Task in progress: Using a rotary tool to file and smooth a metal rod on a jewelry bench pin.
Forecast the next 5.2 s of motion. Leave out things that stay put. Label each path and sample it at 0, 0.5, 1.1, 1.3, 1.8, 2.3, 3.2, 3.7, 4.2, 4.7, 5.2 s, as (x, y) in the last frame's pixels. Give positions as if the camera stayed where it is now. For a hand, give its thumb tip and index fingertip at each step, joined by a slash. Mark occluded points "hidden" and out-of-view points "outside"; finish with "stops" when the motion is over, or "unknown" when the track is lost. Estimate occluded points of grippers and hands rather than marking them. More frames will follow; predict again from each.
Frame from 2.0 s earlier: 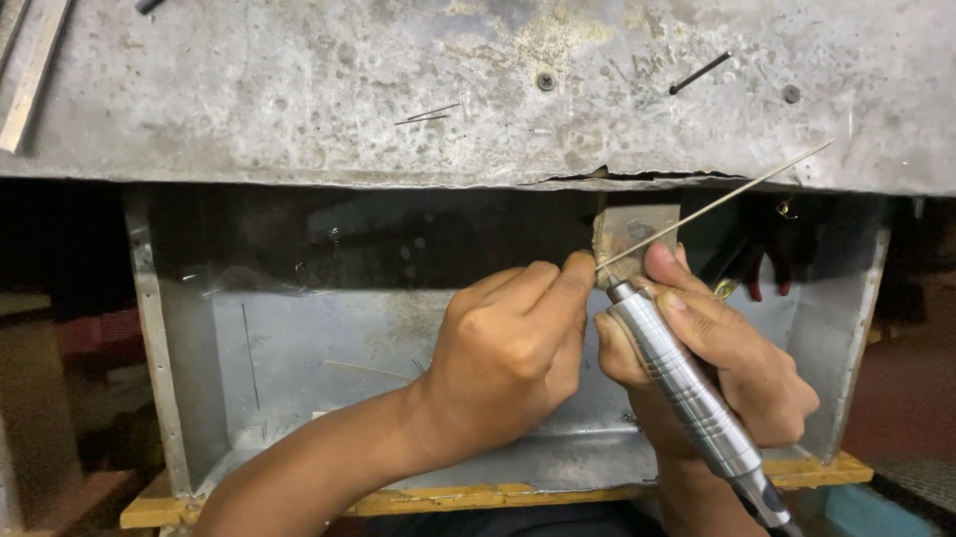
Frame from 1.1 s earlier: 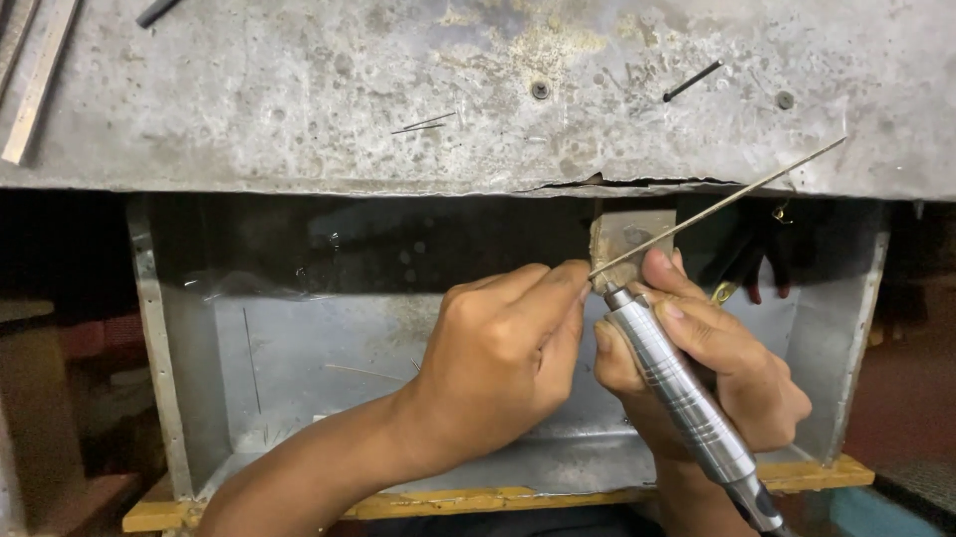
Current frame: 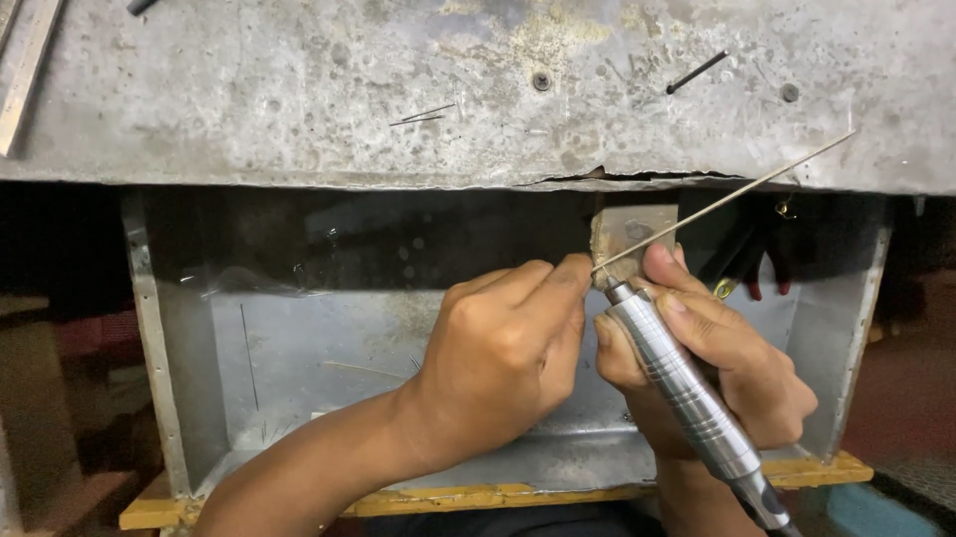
left hand: (567, 290)/(590, 269) (566, 292)/(589, 264) (566, 289)/(590, 279) (567, 289)/(593, 275) (562, 290)/(588, 286) (564, 290)/(588, 282) (568, 292)/(588, 275) (576, 289)/(587, 292) (575, 288)/(587, 288) (568, 290)/(584, 289) (564, 291)/(587, 266)

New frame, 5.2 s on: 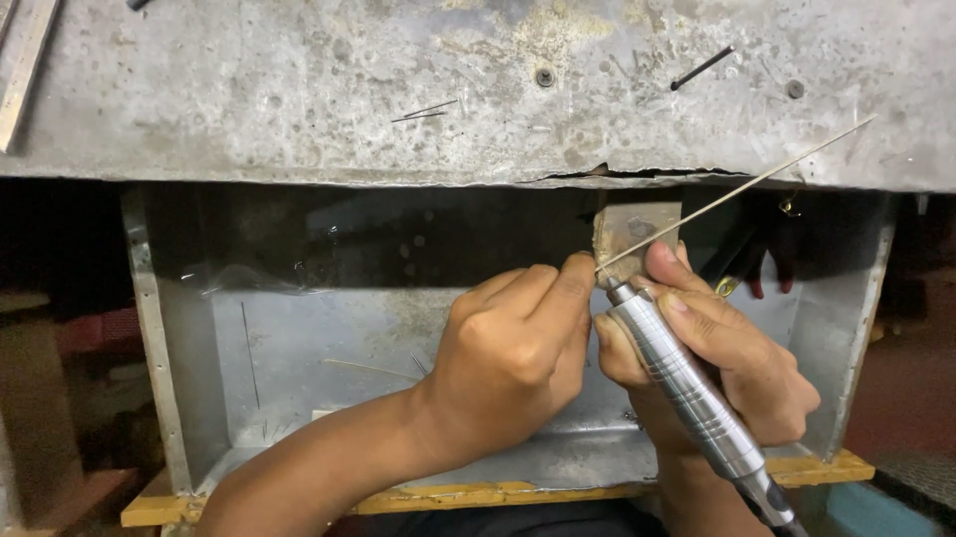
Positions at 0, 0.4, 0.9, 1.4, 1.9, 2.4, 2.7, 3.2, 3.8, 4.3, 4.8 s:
thin flat metal rod: (719, 201) (718, 199) (719, 200) (718, 200) (718, 200) (719, 199) (728, 201) (740, 195) stops
left hand: (566, 289)/(588, 264) (564, 292)/(588, 262) (570, 289)/(582, 296) (570, 292)/(588, 280) (562, 289)/(586, 268) (565, 292)/(586, 263) (579, 277)/(575, 298) (573, 290)/(581, 297) (565, 293)/(586, 280) (559, 291)/(586, 271) (552, 289)/(586, 264)
right hand: (594, 317)/(664, 318) (590, 325)/(662, 317) (601, 305)/(661, 319) (604, 304)/(661, 318) (594, 322)/(662, 319) (590, 318)/(658, 319) (618, 299)/(665, 318) (605, 310)/(666, 318) (604, 311)/(663, 318) (593, 321)/(660, 321) (596, 310)/(660, 321)

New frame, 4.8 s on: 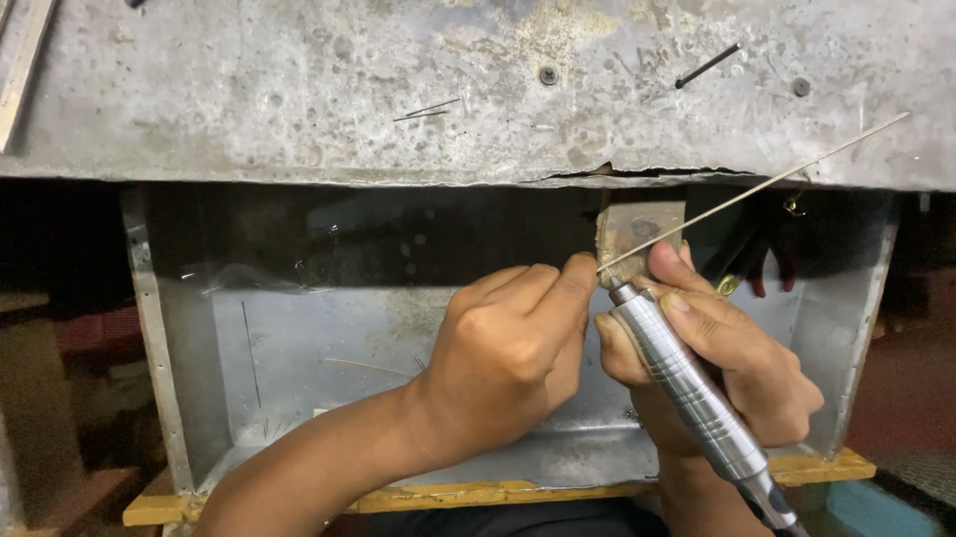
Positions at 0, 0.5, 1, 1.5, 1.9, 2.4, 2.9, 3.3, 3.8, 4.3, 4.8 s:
thin flat metal rod: (747, 192) (746, 195) (747, 194) (747, 194) (748, 193) (749, 194) (740, 194) (711, 102) (468, 312) (472, 371) (503, 367)
silver rotary tool handpiece: (695, 391) (696, 392) (693, 391) (693, 391) (694, 391) (695, 391) (719, 400) (778, 439) (741, 419) (777, 423) (814, 402)
left hand: (555, 289)/(590, 264) (581, 288)/(593, 291) (573, 290)/(586, 286) (563, 293)/(584, 283) (547, 299)/(586, 269) (546, 298)/(587, 264) (582, 290)/(579, 317) (589, 324)/(568, 292) (623, 468)/(614, 431) (353, 452)/(435, 431) (536, 454)/(532, 435)
right hand: (600, 310)/(664, 321) (619, 303)/(672, 322) (605, 312)/(667, 319) (594, 320)/(665, 321) (593, 314)/(665, 320) (593, 306)/(664, 319) (639, 358)/(688, 328) (712, 400)/(746, 365) (653, 373)/(641, 337) (691, 373)/(674, 382) (754, 348)/(713, 336)

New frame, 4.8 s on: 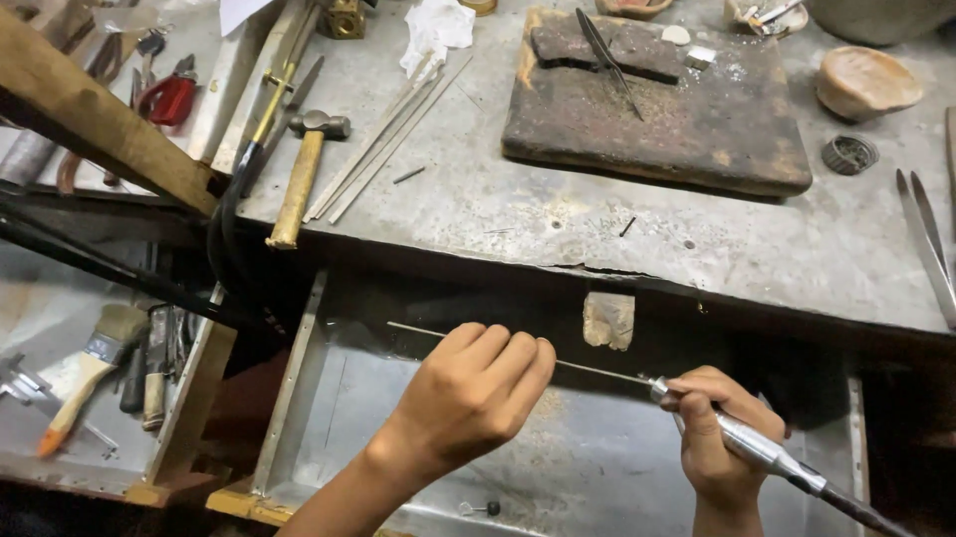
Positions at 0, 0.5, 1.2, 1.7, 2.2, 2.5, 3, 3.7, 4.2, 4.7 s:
thin flat metal rod: (523, 355) (613, 259) (623, 293) (623, 288) (628, 292) stops
silver rotary tool handpiece: (738, 436) (721, 422) (685, 409) (634, 394) stops
left hand: (530, 342)/(531, 357) (559, 300)/(569, 299) (571, 328)/(582, 322) (574, 326)/(588, 320) (573, 330)/(585, 330) stops
right hand: (690, 390)/(669, 389) (697, 415)/(694, 379) (631, 369)/(667, 353) (590, 360)/(621, 346) stops

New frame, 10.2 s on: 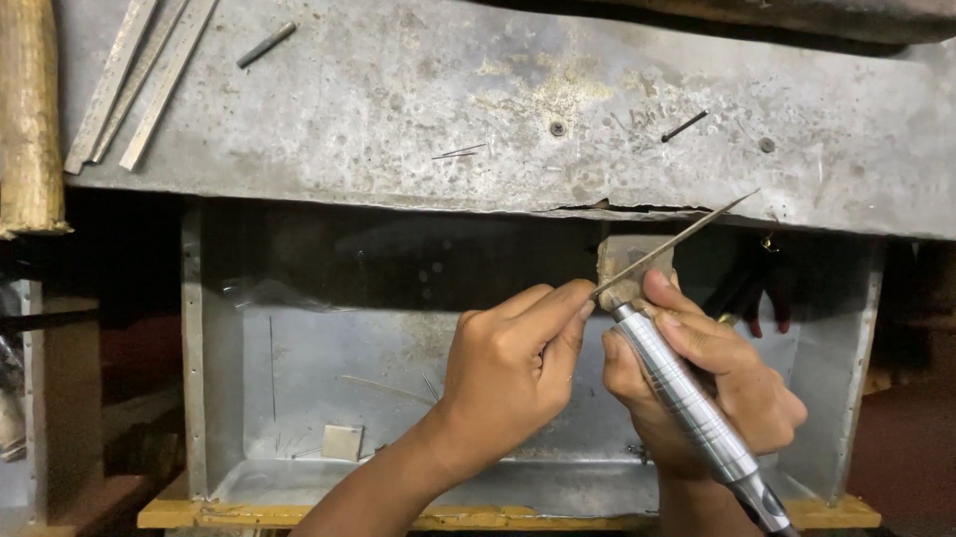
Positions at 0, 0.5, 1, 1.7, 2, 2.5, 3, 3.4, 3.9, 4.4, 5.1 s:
left hand: (581, 309)/(597, 299) (578, 308)/(595, 296) (568, 308)/(592, 305) (575, 307)/(593, 300) (571, 305)/(593, 299) (567, 306)/(595, 294) (558, 311)/(593, 294) (574, 312)/(593, 286) (571, 309)/(593, 291) stops

